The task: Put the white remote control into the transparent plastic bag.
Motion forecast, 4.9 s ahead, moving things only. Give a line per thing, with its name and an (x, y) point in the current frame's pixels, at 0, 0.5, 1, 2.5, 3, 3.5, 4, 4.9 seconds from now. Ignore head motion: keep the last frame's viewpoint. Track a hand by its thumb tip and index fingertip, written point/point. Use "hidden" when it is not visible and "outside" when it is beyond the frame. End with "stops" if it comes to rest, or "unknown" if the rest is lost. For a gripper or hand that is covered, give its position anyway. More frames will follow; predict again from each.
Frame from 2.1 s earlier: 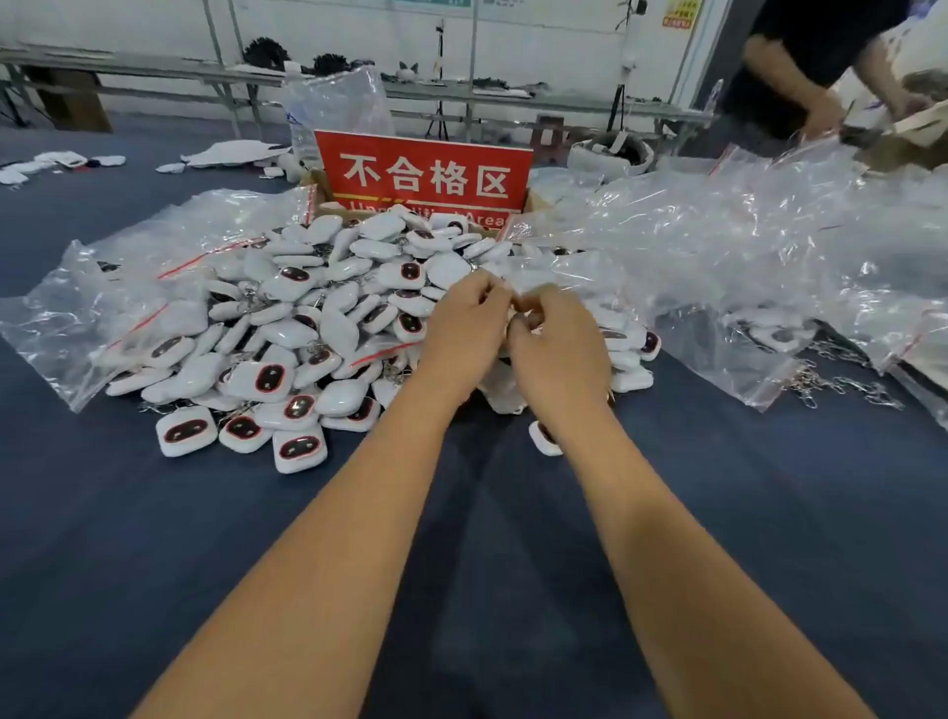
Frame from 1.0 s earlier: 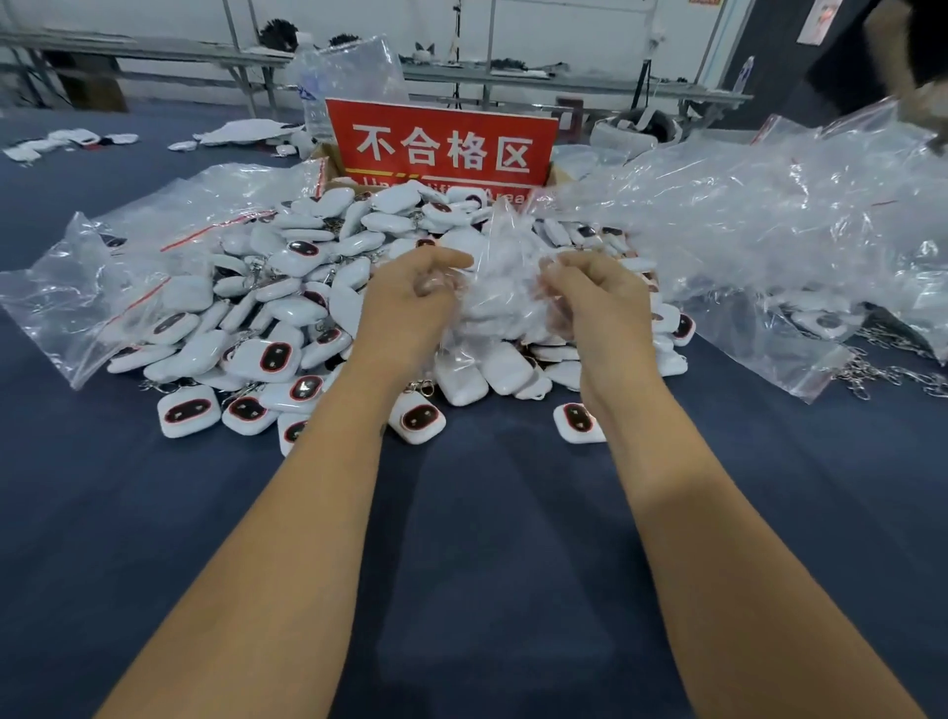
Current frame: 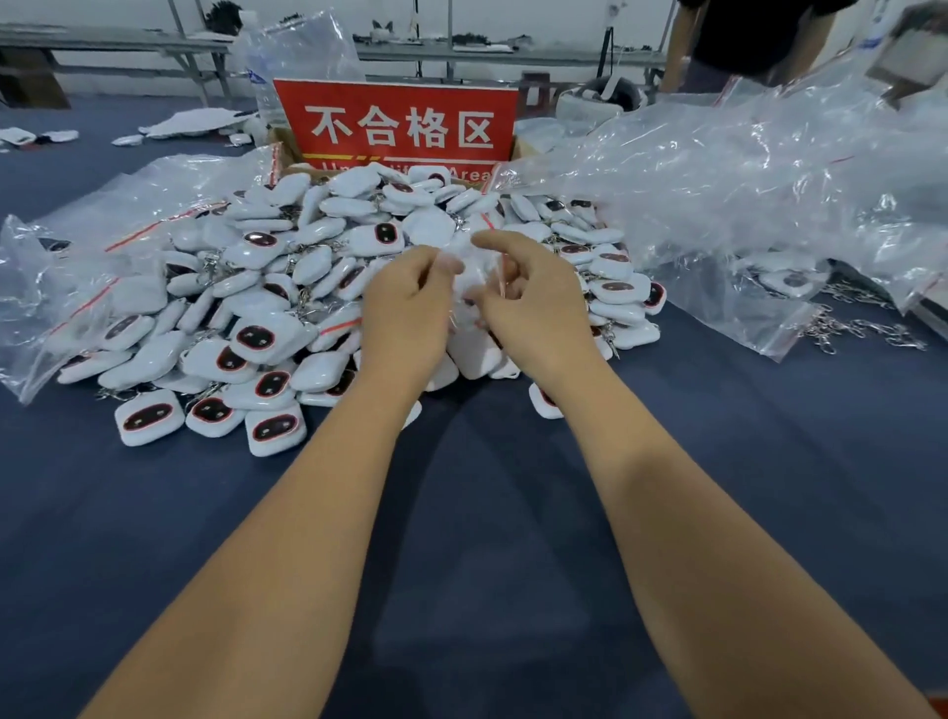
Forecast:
transparent plastic zip bag: (462, 289) (320, 196) (361, 238) (388, 261) (376, 260) (379, 261) (415, 257) (469, 243)
white keychain remote control: (476, 351) (473, 351) (492, 282) (461, 286) (454, 288) (460, 284) (482, 250) (469, 281)
left hand: (444, 255)/(461, 276) (324, 210)/(339, 206) (381, 278)/(413, 266) (448, 275)/(462, 274) (445, 277)/(461, 279) (431, 273)/(458, 270) (426, 273)/(401, 241) (475, 274)/(478, 239)
right hand: (481, 289)/(466, 237) (451, 369)/(453, 331) (512, 263)/(490, 250) (464, 278)/(448, 258) (459, 282)/(447, 264) (465, 290)/(458, 263) (477, 257)/(497, 238) (469, 274)/(440, 273)

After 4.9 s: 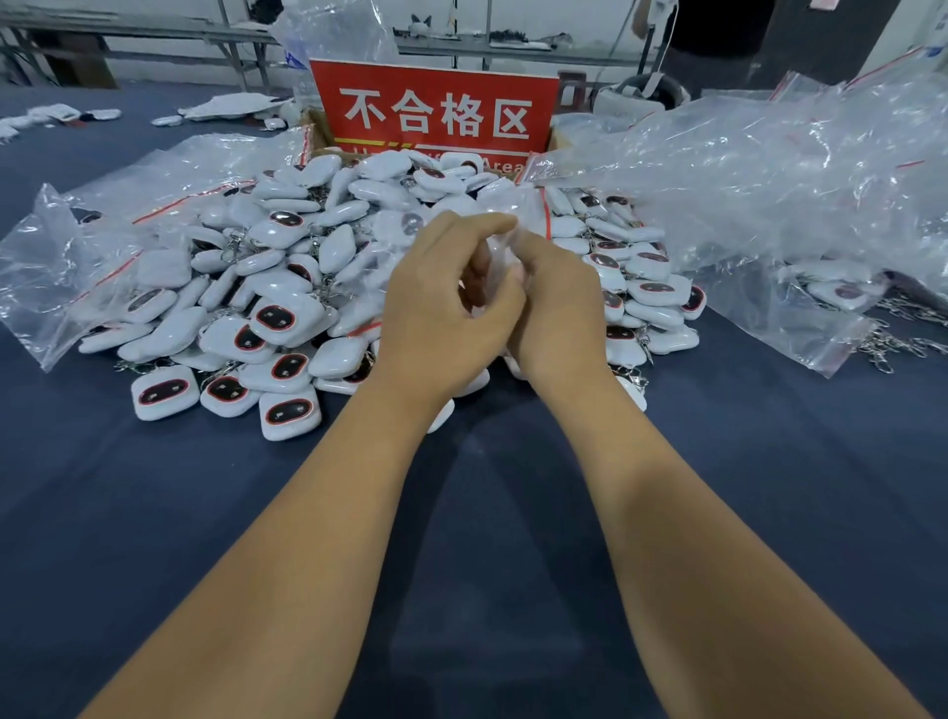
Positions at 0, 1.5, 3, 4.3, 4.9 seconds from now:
transparent plastic zip bag: (501, 230) (443, 230) (367, 290) (364, 282) (449, 255)
white keychain remote control: hidden (491, 277) (480, 266) (473, 269) (521, 227)
left hand: (506, 263)/(511, 225) (397, 259)/(418, 233) (467, 260)/(479, 273) (464, 264)/(468, 281) (455, 275)/(437, 223)
right hand: (499, 264)/(469, 260) (496, 285)/(494, 281) (476, 283)/(478, 254) (479, 274)/(462, 257) (517, 224)/(527, 220)

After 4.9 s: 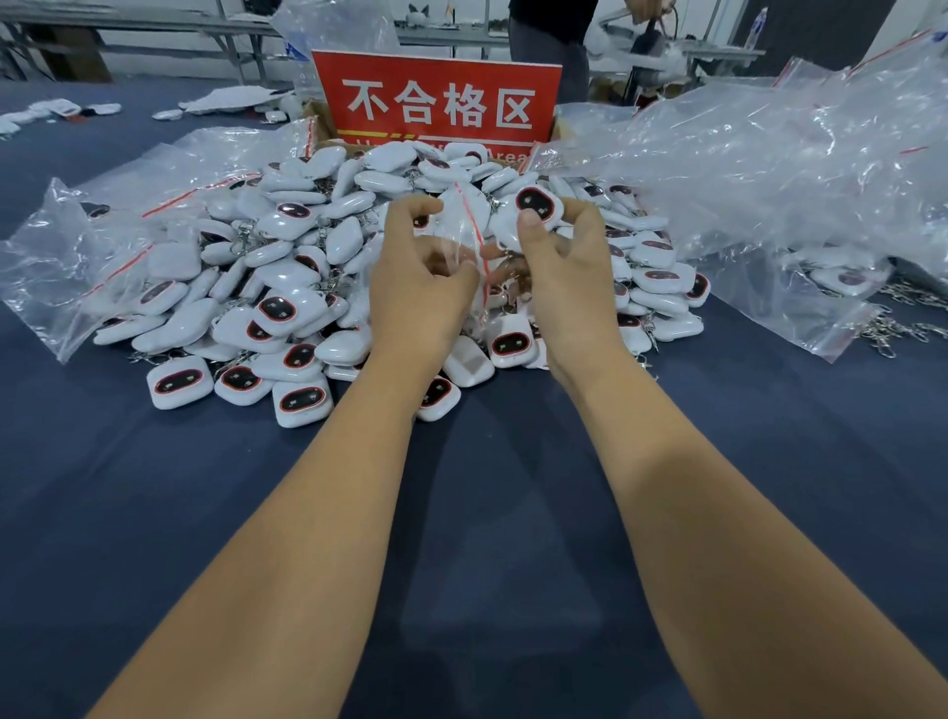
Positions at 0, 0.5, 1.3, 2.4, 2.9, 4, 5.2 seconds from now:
transparent plastic zip bag: (456, 245) (476, 295) (472, 268) (451, 244) (432, 254) (355, 286) (358, 293)
left hand: (463, 264)/(445, 212) (459, 247)/(473, 249) (449, 214)/(461, 213) (422, 234)/(433, 208) (439, 259)/(467, 266) (447, 257)/(486, 247) (468, 248)/(471, 278)
right hand: (524, 212)/(533, 209) (491, 241)/(507, 227) (483, 275)/(457, 269) (482, 306)/(481, 266) (505, 248)/(494, 230) (492, 262)/(496, 218) (499, 263)/(477, 244)

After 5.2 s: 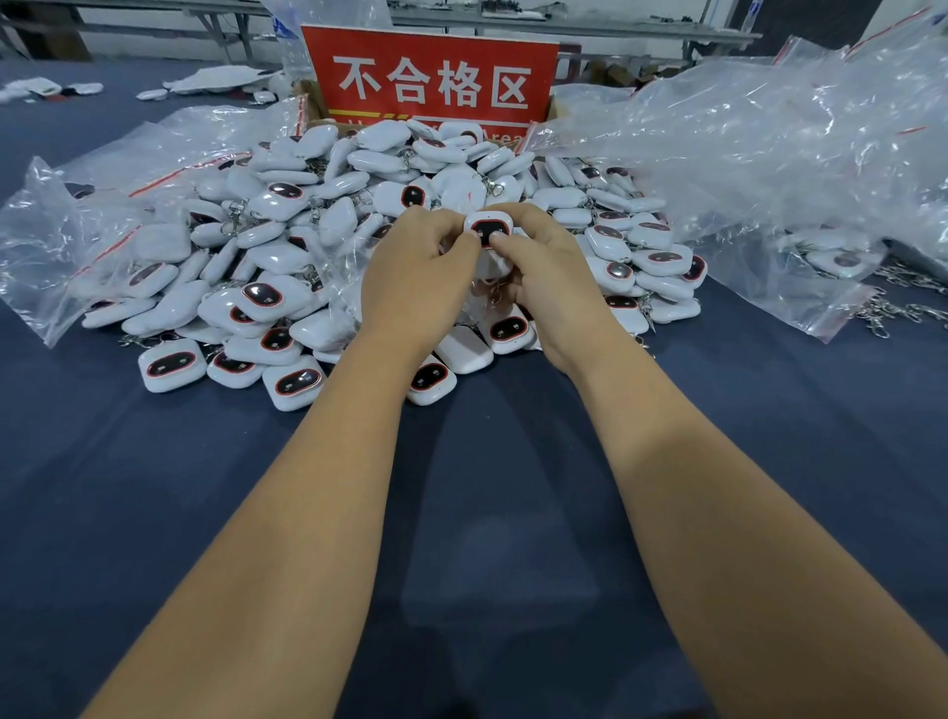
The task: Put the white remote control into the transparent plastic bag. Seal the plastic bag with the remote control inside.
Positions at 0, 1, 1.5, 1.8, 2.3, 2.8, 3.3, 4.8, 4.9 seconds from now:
transparent plastic zip bag: (353, 274) (356, 270) (357, 270) (355, 274) (461, 289) (476, 264) (433, 283) (378, 229) (370, 232)
white keychain remote control: (489, 240) (483, 240) (517, 202) (487, 222) (478, 241) hidden hidden hidden hidden
white keychain remote control: hidden hidden hidden hidden hidden hidden hidden (547, 231) (554, 203)
left hand: (465, 228)/(468, 260) (471, 228)/(472, 242) (463, 242)/(456, 190) (448, 232)/(461, 204) (457, 211)/(470, 188) (470, 226)/(471, 192) (446, 209)/(465, 201) (470, 247)/(491, 224) (470, 247)/(482, 217)
right hand: (496, 243)/(473, 224) (491, 248)/(470, 224) (516, 209)/(524, 186) (491, 235)/(506, 212) (473, 255)/(463, 224) (488, 253)/(515, 198) (489, 203)/(475, 176) (548, 244)/(549, 204) (552, 211)/(562, 185)

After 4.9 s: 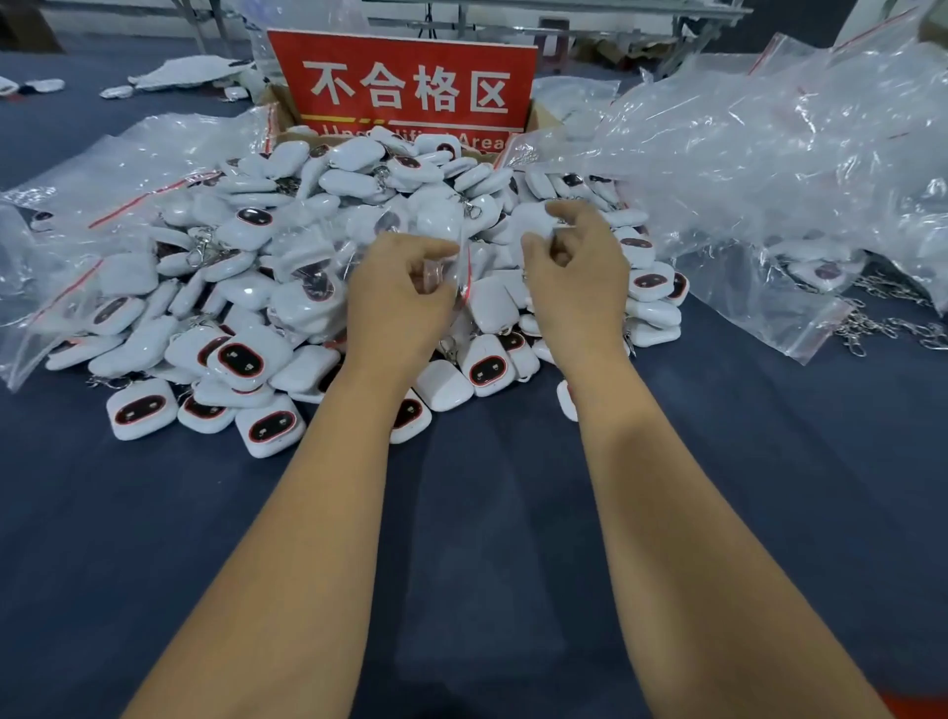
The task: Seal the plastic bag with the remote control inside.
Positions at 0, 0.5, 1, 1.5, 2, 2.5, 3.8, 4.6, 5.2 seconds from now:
transparent plastic zip bag: (344, 264) (343, 262) (330, 269) (333, 266) (333, 265) (333, 268) (317, 277) (339, 288) (345, 284)
white keychain remote control: (532, 230) (512, 241) (459, 249) (473, 249) (471, 259) (468, 263) (469, 258) hidden hidden
left hand: (447, 276)/(458, 246) (465, 281)/(470, 240) (444, 265)/(473, 254) (451, 248)/(457, 240) (460, 252)/(462, 248) (462, 253)/(469, 251) (440, 215)/(450, 200) (420, 263)/(426, 224) (429, 284)/(476, 273)
right hand: (529, 239)/(540, 211) (496, 227)/(524, 230) (455, 260)/(468, 238) (468, 260)/(475, 245) (479, 259)/(468, 245) (474, 265)/(461, 254) (447, 265)/(444, 239) (539, 263)/(518, 222) (470, 297)/(468, 265)

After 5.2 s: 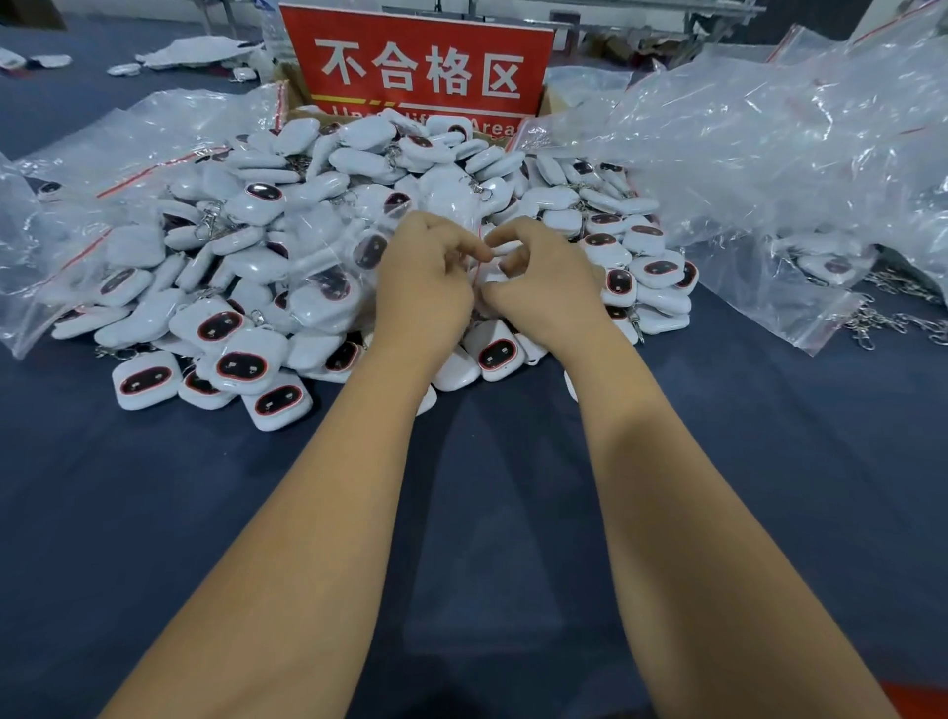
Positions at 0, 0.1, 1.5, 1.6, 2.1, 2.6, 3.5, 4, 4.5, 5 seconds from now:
transparent plastic zip bag: (355, 259) (346, 259) (335, 263) (336, 263) (337, 262) (334, 260) (336, 262) (336, 261) (340, 263) (331, 263)
white keychain remote control: (493, 276) (497, 264) (468, 235) (471, 239) (471, 239) (471, 242) (473, 242) (476, 243) (524, 194) (503, 199)
left hand: (440, 263)/(487, 253) (439, 252)/(474, 241) (443, 198)/(456, 252) (446, 198)/(455, 250) (455, 222)/(459, 242) (459, 223)/(468, 244) (474, 231)/(485, 246) (466, 225)/(471, 245) (459, 240)/(453, 207) (448, 217)/(462, 203)
right hand: (480, 277)/(479, 245) (485, 270)/(490, 234) (466, 256)/(458, 216) (466, 265)/(465, 224) (464, 264)/(469, 231) (478, 245)/(461, 225) (482, 244)/(464, 226) (482, 241)/(466, 229) (516, 211)/(531, 179) (504, 208)/(519, 199)

